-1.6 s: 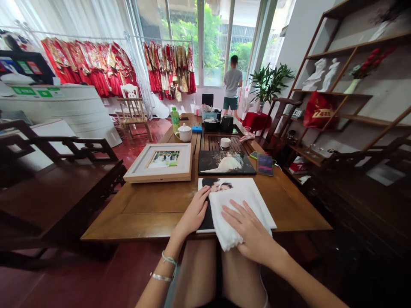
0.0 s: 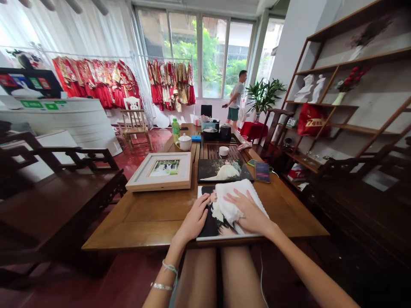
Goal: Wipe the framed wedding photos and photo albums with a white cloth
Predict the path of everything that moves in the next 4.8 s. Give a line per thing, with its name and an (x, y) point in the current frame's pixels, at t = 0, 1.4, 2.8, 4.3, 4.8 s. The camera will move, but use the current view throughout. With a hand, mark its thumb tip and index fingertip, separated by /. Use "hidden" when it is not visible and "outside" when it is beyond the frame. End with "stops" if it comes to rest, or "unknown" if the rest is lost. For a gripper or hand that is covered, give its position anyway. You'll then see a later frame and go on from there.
white cloth: (239, 200) (246, 216) (235, 219) (231, 231) (218, 185)
right hand: (242, 218)/(224, 199) (255, 231)/(235, 217) (245, 244)/(220, 220) (224, 254)/(213, 229) (214, 189)/(212, 193)

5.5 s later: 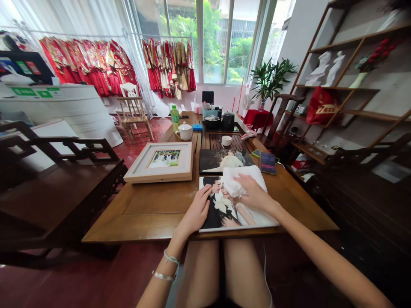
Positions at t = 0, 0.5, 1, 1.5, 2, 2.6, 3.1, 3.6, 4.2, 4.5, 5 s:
white cloth: (243, 181) (239, 188) (235, 212) (241, 187) (239, 208) (239, 195) (248, 185) (244, 200) (244, 216) (241, 182) (244, 219)
left hand: (209, 200)/(215, 188) (209, 200)/(214, 188) (208, 199)/(213, 188) (218, 205)/(216, 188) (217, 205)/(216, 187) (213, 200)/(216, 187) stops
right hand: (243, 196)/(232, 183) (239, 203)/(226, 189) (248, 230)/(222, 212) (242, 201)/(229, 188) (250, 224)/(227, 206) (243, 216)/(223, 198) (249, 200)/(236, 186) (253, 218)/(232, 199) (255, 237)/(227, 215) (240, 197)/(228, 182) (253, 241)/(226, 220)

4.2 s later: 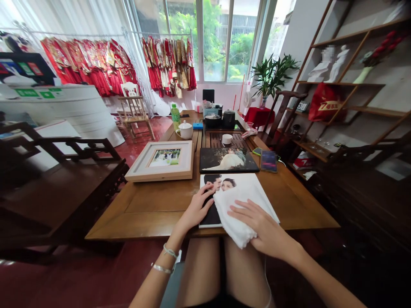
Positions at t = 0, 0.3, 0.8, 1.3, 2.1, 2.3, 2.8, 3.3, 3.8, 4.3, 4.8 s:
white cloth: (244, 214) (241, 180) (244, 217) (238, 183) (253, 178) (259, 203) (248, 178) (261, 206) (243, 178) (248, 226) (240, 174)
right hand: (255, 234)/(227, 213) (240, 195)/(228, 180) (252, 239)/(226, 217) (236, 199)/(222, 182) (256, 193)/(242, 178) (265, 222)/(245, 204) (254, 189)/(243, 178) (270, 229)/(246, 207) (243, 191)/(233, 178) (264, 246)/(232, 227) (240, 186)/(230, 172)

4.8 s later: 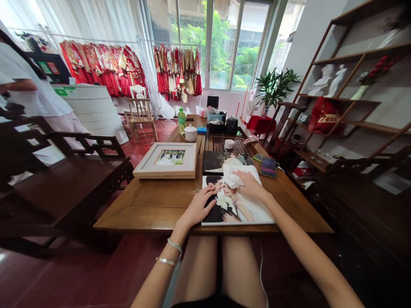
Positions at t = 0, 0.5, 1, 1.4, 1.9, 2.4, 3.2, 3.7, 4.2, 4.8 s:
white cloth: (240, 177) (237, 227) (231, 220) (241, 188) (242, 187) (243, 185) (250, 185) (245, 189) (250, 197) (245, 177)
right hand: (240, 188)/(231, 174) (242, 254)/(219, 225) (222, 237)/(216, 218) (237, 191)/(232, 188) unknown

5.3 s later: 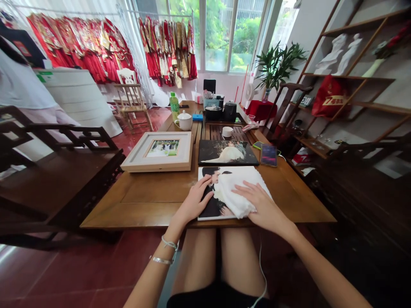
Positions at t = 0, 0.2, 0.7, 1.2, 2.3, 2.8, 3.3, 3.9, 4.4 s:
white cloth: (241, 192) (243, 169) (234, 206) (230, 206) (240, 188) (232, 169) (232, 209) (243, 176) (249, 188)
right hand: (251, 210)/(232, 191) (241, 184)/(233, 171) (238, 227)/(217, 206) (240, 220)/(212, 200) (241, 204)/(227, 185) (229, 184)/(219, 169) (222, 230)/(213, 203) (249, 193)/(234, 177) (259, 207)/(240, 189)

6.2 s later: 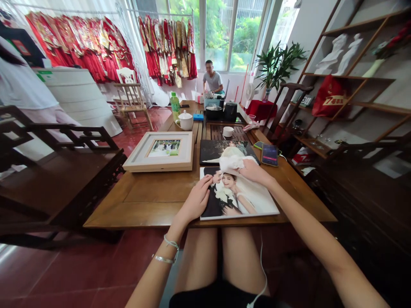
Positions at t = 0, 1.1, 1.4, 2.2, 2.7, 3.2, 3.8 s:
white cloth: hidden (238, 183) (238, 203) (234, 210) (238, 180) (234, 190) (239, 201)

